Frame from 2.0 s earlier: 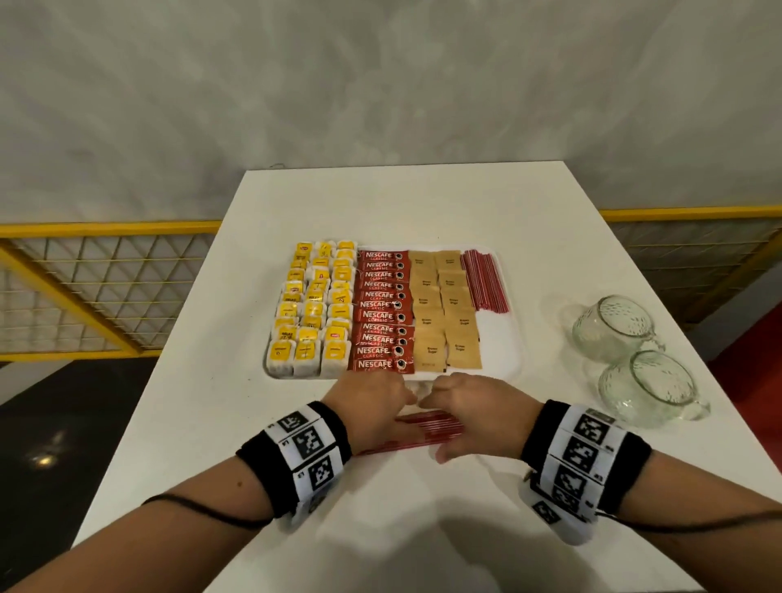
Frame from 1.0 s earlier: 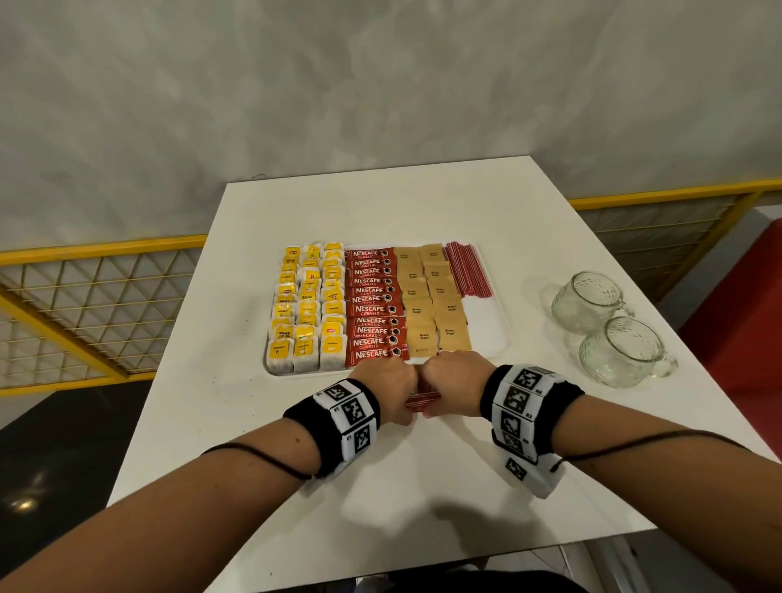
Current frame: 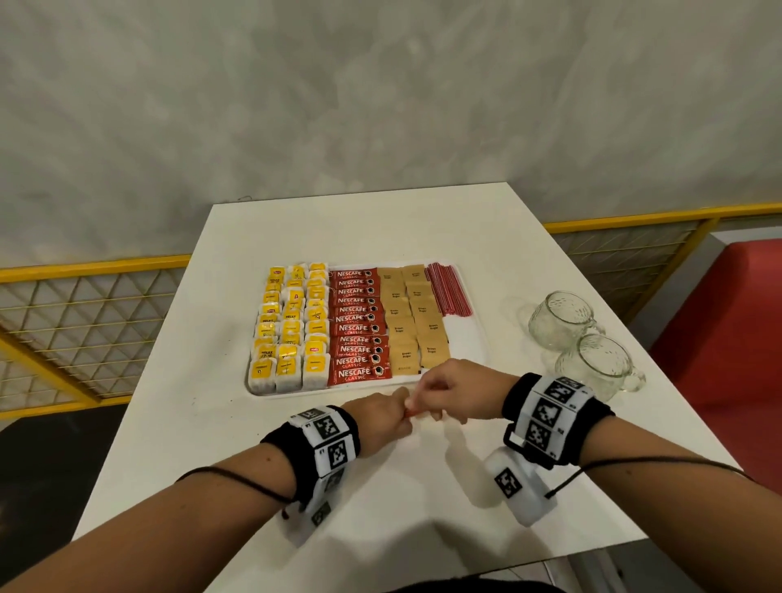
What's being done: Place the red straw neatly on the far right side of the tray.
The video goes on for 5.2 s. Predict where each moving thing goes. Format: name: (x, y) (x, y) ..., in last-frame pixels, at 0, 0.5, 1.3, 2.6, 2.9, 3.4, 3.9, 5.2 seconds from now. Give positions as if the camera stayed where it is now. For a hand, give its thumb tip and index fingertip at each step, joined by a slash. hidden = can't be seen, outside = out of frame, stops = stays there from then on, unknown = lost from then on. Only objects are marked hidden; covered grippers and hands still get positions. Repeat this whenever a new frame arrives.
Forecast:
bundle of red straws: (408, 412) (414, 331) (424, 306) (439, 321) (439, 316) (431, 315) (420, 310) (463, 302)
left hand: (413, 418)/(406, 404) (439, 322)/(432, 336) (443, 287)/(448, 301) (467, 344)/(444, 343) (456, 325)/(439, 324) (438, 326)/(436, 344) (437, 321)/(434, 335) (476, 315)/(460, 320)
right hand: (405, 401)/(422, 412) (434, 304)/(437, 264) (421, 374)/(424, 260) (447, 280)/(468, 307) (453, 286)/(468, 318) (443, 278)/(470, 299) (454, 239)/(420, 249) (453, 280)/(456, 292)

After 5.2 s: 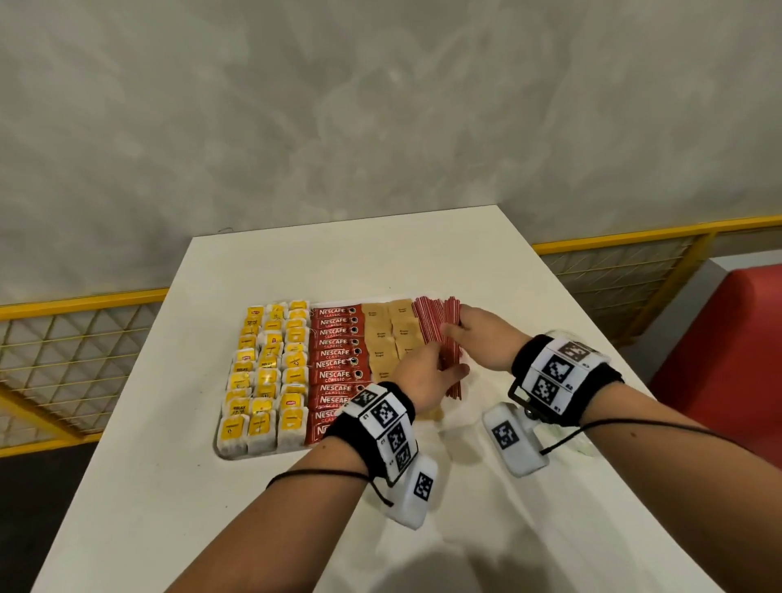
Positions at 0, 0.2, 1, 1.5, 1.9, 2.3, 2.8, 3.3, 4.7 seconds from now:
bundle of red straws: (451, 348) (453, 369) (457, 383) (455, 385) (456, 384) (455, 385) (458, 388) (455, 390) (429, 374)
left hand: (466, 363)/(449, 367) (462, 379)/(450, 368) (463, 387)/(442, 336) (463, 399)/(443, 337) (461, 406)/(441, 333) (454, 405)/(439, 329) (458, 402)/(442, 336) (455, 393)/(433, 320) (286, 456)/(219, 361)
right hand: (439, 325)/(444, 337) (440, 343)/(441, 349) (457, 380)/(452, 338) (462, 402)/(455, 342) (463, 415)/(454, 344) (461, 401)/(447, 329) (463, 408)/(449, 336) (459, 398)/(448, 323) (388, 437)/(436, 333)

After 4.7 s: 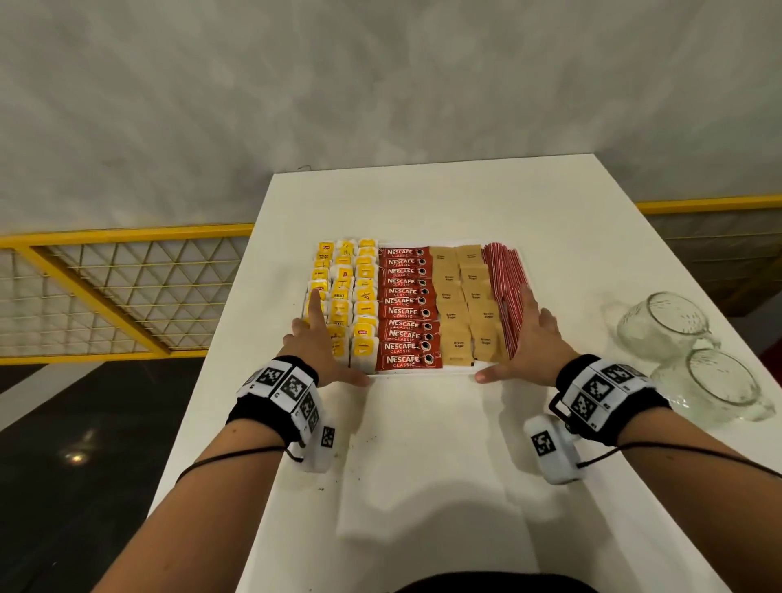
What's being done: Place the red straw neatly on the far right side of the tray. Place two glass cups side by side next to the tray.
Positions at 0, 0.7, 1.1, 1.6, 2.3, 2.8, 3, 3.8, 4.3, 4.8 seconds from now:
bundle of red straws: (512, 325) (481, 310) (492, 313) stops
white tray of sachets: (418, 306) (388, 293) stops
glass cup with handle: (662, 326) (662, 326) (662, 326) (662, 326) (662, 326) (664, 327) (657, 325) (539, 242) (551, 232) (551, 232)
glass cup with handle: (706, 388) (706, 388) (706, 388) (706, 388) (682, 382) (623, 351) (607, 345) (523, 277) (524, 266) (565, 267)
left hand: (372, 384)/(311, 291) (342, 365)/(287, 281) (364, 347)/(292, 271) (628, 368)/(588, 324) (687, 407)/(649, 412) (608, 368)/(594, 374) (589, 357)/(576, 361) (493, 284)/(489, 281) (496, 277)/(493, 272) (533, 302)/(534, 233)
right hand: (471, 379)/(527, 284) (439, 358)/(497, 271) (455, 354)/(505, 263) (689, 297)/(694, 293) (716, 385)/(701, 405) (701, 335)/(713, 329) (693, 332)/(696, 345) (576, 244)/(568, 248) (561, 254)/(569, 224) (593, 291)/(547, 261)

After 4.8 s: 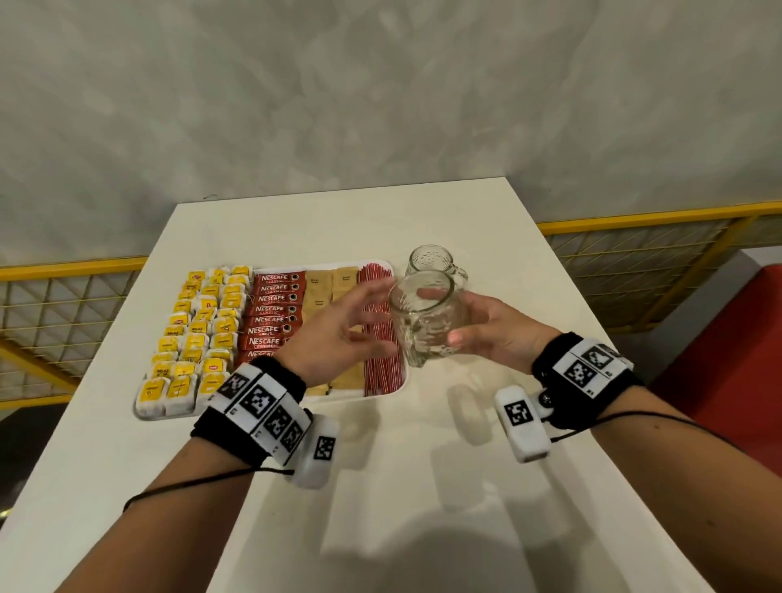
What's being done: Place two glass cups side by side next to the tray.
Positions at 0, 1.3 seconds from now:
glass cup with handle: (426, 313) (446, 333)
left hand: (397, 350)/(399, 276) (460, 360)/(422, 310)
right hand: (445, 342)/(419, 303) (478, 324)/(466, 320)

